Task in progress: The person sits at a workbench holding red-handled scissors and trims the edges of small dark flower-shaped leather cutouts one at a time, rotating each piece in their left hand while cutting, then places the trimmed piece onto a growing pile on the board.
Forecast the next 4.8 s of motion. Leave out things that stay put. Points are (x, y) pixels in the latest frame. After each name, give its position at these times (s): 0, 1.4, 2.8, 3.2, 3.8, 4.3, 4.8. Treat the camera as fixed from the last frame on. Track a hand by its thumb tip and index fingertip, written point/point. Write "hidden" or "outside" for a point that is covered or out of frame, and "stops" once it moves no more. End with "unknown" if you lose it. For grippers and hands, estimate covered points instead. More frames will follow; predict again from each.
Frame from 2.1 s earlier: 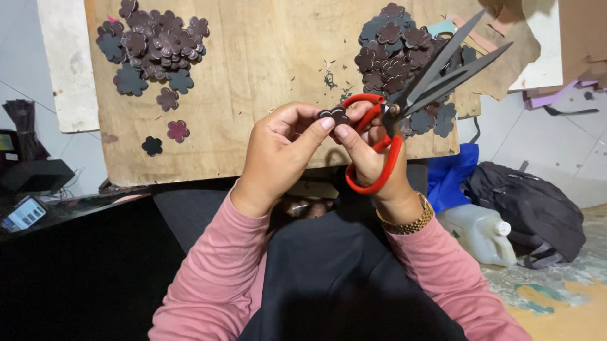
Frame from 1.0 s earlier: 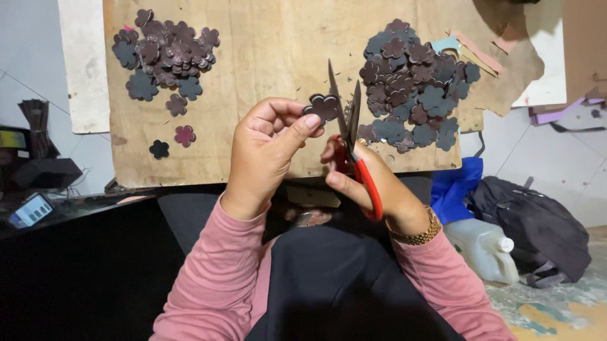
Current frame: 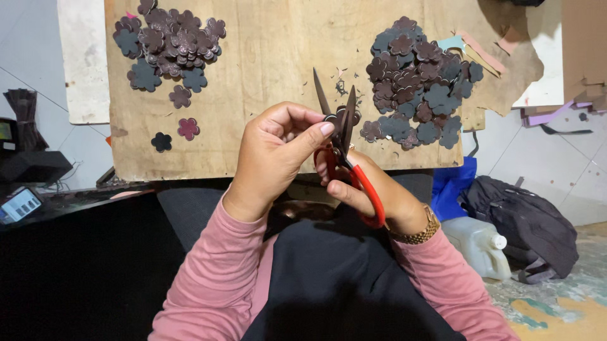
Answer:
red-handled scissors: (340, 152) (406, 101) (332, 84) (323, 143) (311, 157) stops
dark brown leather flower cutout: (341, 119) (305, 99) (294, 109) (291, 113) (288, 119) stops
left hand: (325, 128)/(324, 126) (299, 106)/(301, 102) (291, 116)/(293, 103) (287, 121)/(286, 100) (286, 129)/(277, 108) (288, 127)/(279, 111) (287, 129)/(275, 104)
right hand: (327, 189)/(320, 169) (342, 127)/(357, 116) (333, 106)/(356, 82) (322, 176)/(309, 141) (312, 186)/(295, 157) (314, 181)/(299, 167) (312, 180)/(304, 165)

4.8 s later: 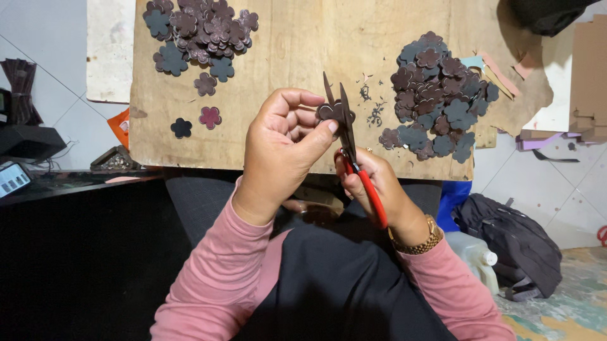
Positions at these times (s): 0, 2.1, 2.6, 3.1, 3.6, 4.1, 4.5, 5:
red-handled scissors: (350, 154) (399, 143) (411, 150) (402, 151) (401, 151) (393, 150) stops
dark brown leather flower cutout: (335, 116) hidden (424, 100) (419, 108) (404, 97) (390, 103) (389, 108) (389, 108)
right hand: (349, 178)/(334, 164) (411, 166)/(373, 163) (416, 178)/(378, 160) (412, 182)/(373, 153) (414, 179)/(372, 163) (407, 179)/(368, 167) (402, 179)/(368, 171) (398, 176)/(371, 175)

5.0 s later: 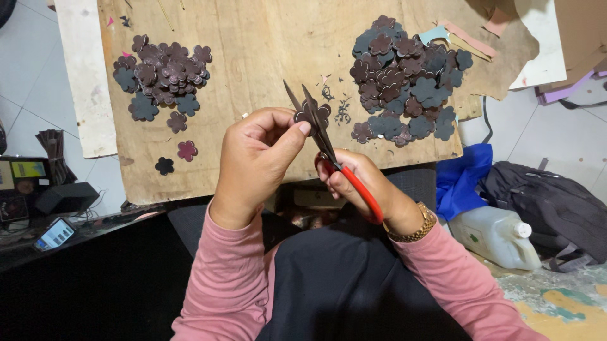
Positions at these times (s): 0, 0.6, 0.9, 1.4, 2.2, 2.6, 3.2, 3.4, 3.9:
red-handled scissors: (328, 154) (331, 151) (382, 112) (365, 94) (362, 92) (311, 139) (311, 147) (310, 147) (322, 135)
dark brown leather flower cutout: (312, 116) (308, 106) (322, 106) (306, 106) (286, 104) (280, 99) (288, 118) (290, 118) (284, 109)
left hand: (303, 127)/(303, 130) (302, 118)/(305, 115) (311, 122)/(314, 115) (303, 114)/(303, 109) (280, 112)/(284, 106) (276, 110)/(275, 102) (285, 127)/(283, 120) (286, 127)/(284, 120) (283, 120)/(277, 113)
right hand: (333, 179)/(323, 179) (335, 174)/(318, 167) (341, 136)/(342, 127) (319, 120)/(331, 103) (321, 115)/(323, 112) (290, 169)/(294, 136) (295, 174)/(297, 156) (295, 173)/(297, 154) (316, 160)/(305, 150)

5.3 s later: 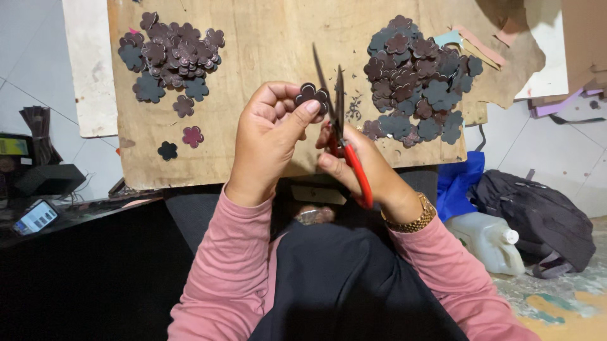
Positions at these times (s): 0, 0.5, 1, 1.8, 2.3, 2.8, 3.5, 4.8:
red-handled scissors: (339, 135) (333, 141) (334, 141) (338, 134) (341, 131) (341, 131) (334, 143) (363, 124)
dark brown leather flower cutout: (312, 99) (311, 105) (313, 105) (320, 95) (327, 95) (327, 94) (315, 111) (319, 97)
left hand: (311, 104)/(307, 91) (309, 112)/(306, 97) (312, 113)/(308, 100) (314, 109)/(305, 91) (318, 108)/(323, 104) (322, 107)/(326, 106) (310, 122)/(312, 123) (314, 111)/(317, 109)
right hand: (320, 160)/(321, 137) (320, 167)/(316, 149) (326, 161)/(326, 156) (328, 153)/(327, 154) (338, 152)/(329, 155) (341, 150)/(326, 157) (339, 166)/(330, 173) (343, 142)/(337, 140)

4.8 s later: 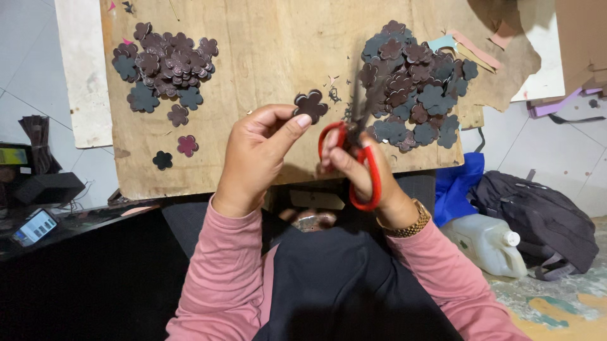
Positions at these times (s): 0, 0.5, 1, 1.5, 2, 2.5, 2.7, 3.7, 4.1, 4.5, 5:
red-handled scissors: (356, 133) (379, 113) (381, 110) (333, 140) (301, 154) (306, 155) (309, 154) (316, 149) (320, 150) (318, 152) (318, 155)
dark brown leather flower cutout: (310, 106) (329, 119) (311, 106) (287, 110) (278, 124) (285, 128) (290, 129) (306, 124) (305, 124) (298, 126) (290, 128)
left hand: (305, 121)/(308, 118) (325, 126)/(327, 123) (307, 112)/(306, 105) (284, 116)/(281, 105) (278, 128)/(272, 119) (283, 124)/(279, 119) (288, 127)/(282, 124) (304, 122)/(296, 125) (304, 123)/(297, 125) (297, 125)/(290, 122) (293, 127)/(286, 123)
right hand: (335, 151)/(330, 148) (337, 131)/(347, 125) (346, 132)/(356, 121) (309, 164)/(312, 154) (285, 184)/(284, 158) (289, 189)/(286, 168) (292, 185)/(291, 163) (312, 170)/(295, 155) (313, 170)/(303, 163) (314, 175)/(301, 161) (315, 176)/(304, 166)

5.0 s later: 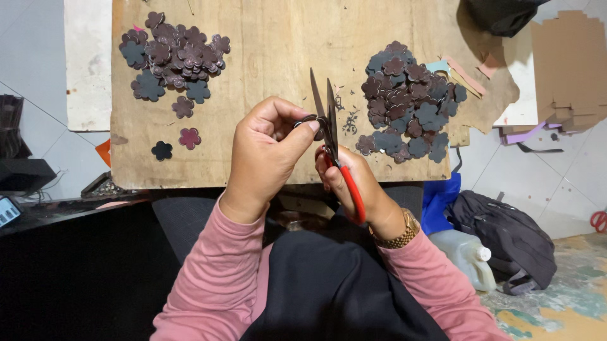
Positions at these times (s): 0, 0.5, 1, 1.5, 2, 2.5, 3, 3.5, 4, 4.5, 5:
red-handled scissors: (333, 154) (334, 157) (334, 157) (333, 157) (338, 157) (346, 154) (360, 155) stops
dark brown leather flower cutout: (311, 126) (309, 122) (308, 116) (305, 114) (310, 112) (326, 121) (355, 139) (359, 136) (361, 133) stops
left hand: (314, 125)/(308, 120) (313, 122)/(306, 108) (310, 120)/(299, 95) (308, 118)/(293, 90) (308, 113)/(296, 87) (322, 121)/(321, 104) (350, 137)/(347, 131) (354, 131)/(350, 131) (356, 130)/(354, 129) stops
right hand: (332, 172)/(315, 164) (334, 174)/(322, 174) (330, 175)/(322, 174) (330, 178)/(325, 177) (341, 181)/(330, 176) (353, 178)/(324, 167) (367, 179)/(332, 156) (368, 180)/(335, 155) (363, 173)/(335, 156) (365, 176)/(335, 162) (364, 169)/(338, 166)

